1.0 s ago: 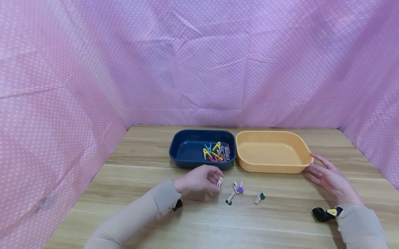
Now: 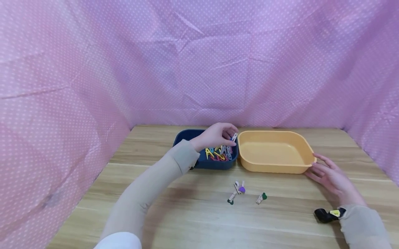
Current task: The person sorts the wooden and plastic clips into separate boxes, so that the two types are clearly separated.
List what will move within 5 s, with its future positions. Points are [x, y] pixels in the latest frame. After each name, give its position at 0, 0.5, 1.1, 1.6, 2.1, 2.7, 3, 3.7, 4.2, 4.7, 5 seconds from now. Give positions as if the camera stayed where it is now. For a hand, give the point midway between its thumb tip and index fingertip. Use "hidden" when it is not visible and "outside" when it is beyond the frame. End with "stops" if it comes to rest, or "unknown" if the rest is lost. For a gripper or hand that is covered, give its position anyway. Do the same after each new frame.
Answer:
wooden clip with blue decoration: [234, 138] [245, 126] [252, 134] [254, 137] [250, 153] stops
left hand: [237, 139] [248, 130] [255, 137] [257, 140] [255, 134] [252, 132] [247, 141] [239, 152] [237, 165] [233, 176] [233, 182]

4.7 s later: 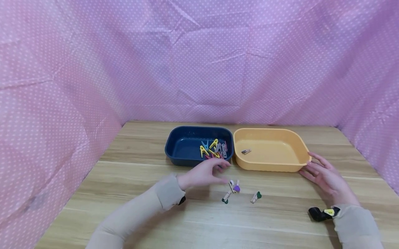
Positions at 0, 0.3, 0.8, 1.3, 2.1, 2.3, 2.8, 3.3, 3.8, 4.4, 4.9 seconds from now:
wooden clip with green heart: [226, 198] [226, 198] [226, 198] [226, 198] [228, 197] [228, 196] [226, 196] [227, 187] [227, 176] [230, 164] [236, 150]
left hand: [229, 176] [229, 182] [232, 189] [233, 195] [231, 195] [231, 195] [230, 194] [228, 188] [227, 175] [231, 164] [238, 150]

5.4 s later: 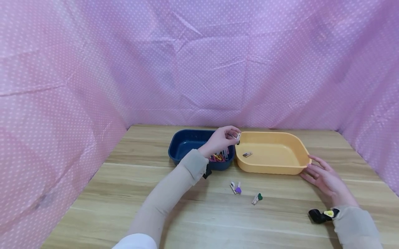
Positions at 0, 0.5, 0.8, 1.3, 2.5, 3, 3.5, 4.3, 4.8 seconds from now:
wooden clip with green heart: [238, 138] [238, 134] [239, 130] [244, 127] [244, 151] stops
left hand: [239, 137] [240, 133] [241, 129] [245, 126] [250, 130] [254, 132] [253, 135] [247, 143] [243, 155]

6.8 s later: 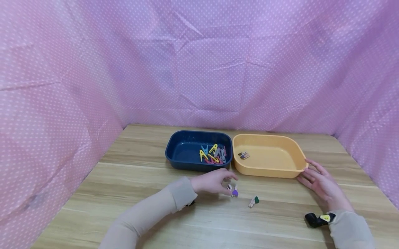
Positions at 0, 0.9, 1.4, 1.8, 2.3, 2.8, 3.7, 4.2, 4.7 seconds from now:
wooden clip with purple decoration: [235, 192] [236, 192] [237, 193] [236, 192] [237, 190] [237, 186] [241, 182] [240, 170] [237, 157]
left hand: [235, 190] [239, 195] [239, 197] [239, 196] [239, 194] [239, 190] [242, 184] [241, 173] [238, 160]

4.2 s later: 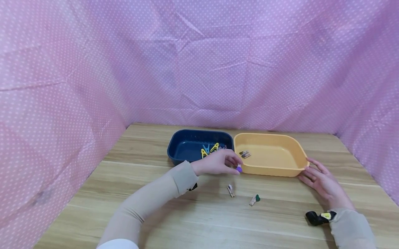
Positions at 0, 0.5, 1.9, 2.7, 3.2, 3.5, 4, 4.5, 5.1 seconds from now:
wooden clip with purple decoration: [239, 168] [237, 156] [258, 139] [253, 160] stops
left hand: [240, 170] [238, 159] [260, 141] [265, 142] [263, 133] [263, 128] [260, 138] [249, 150] [238, 167]

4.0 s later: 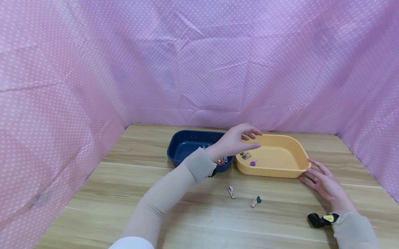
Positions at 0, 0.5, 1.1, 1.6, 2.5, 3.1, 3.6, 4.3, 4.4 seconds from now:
left hand: [261, 141] [250, 153] [239, 169] [238, 183] [238, 195] [238, 198] [236, 199] stops

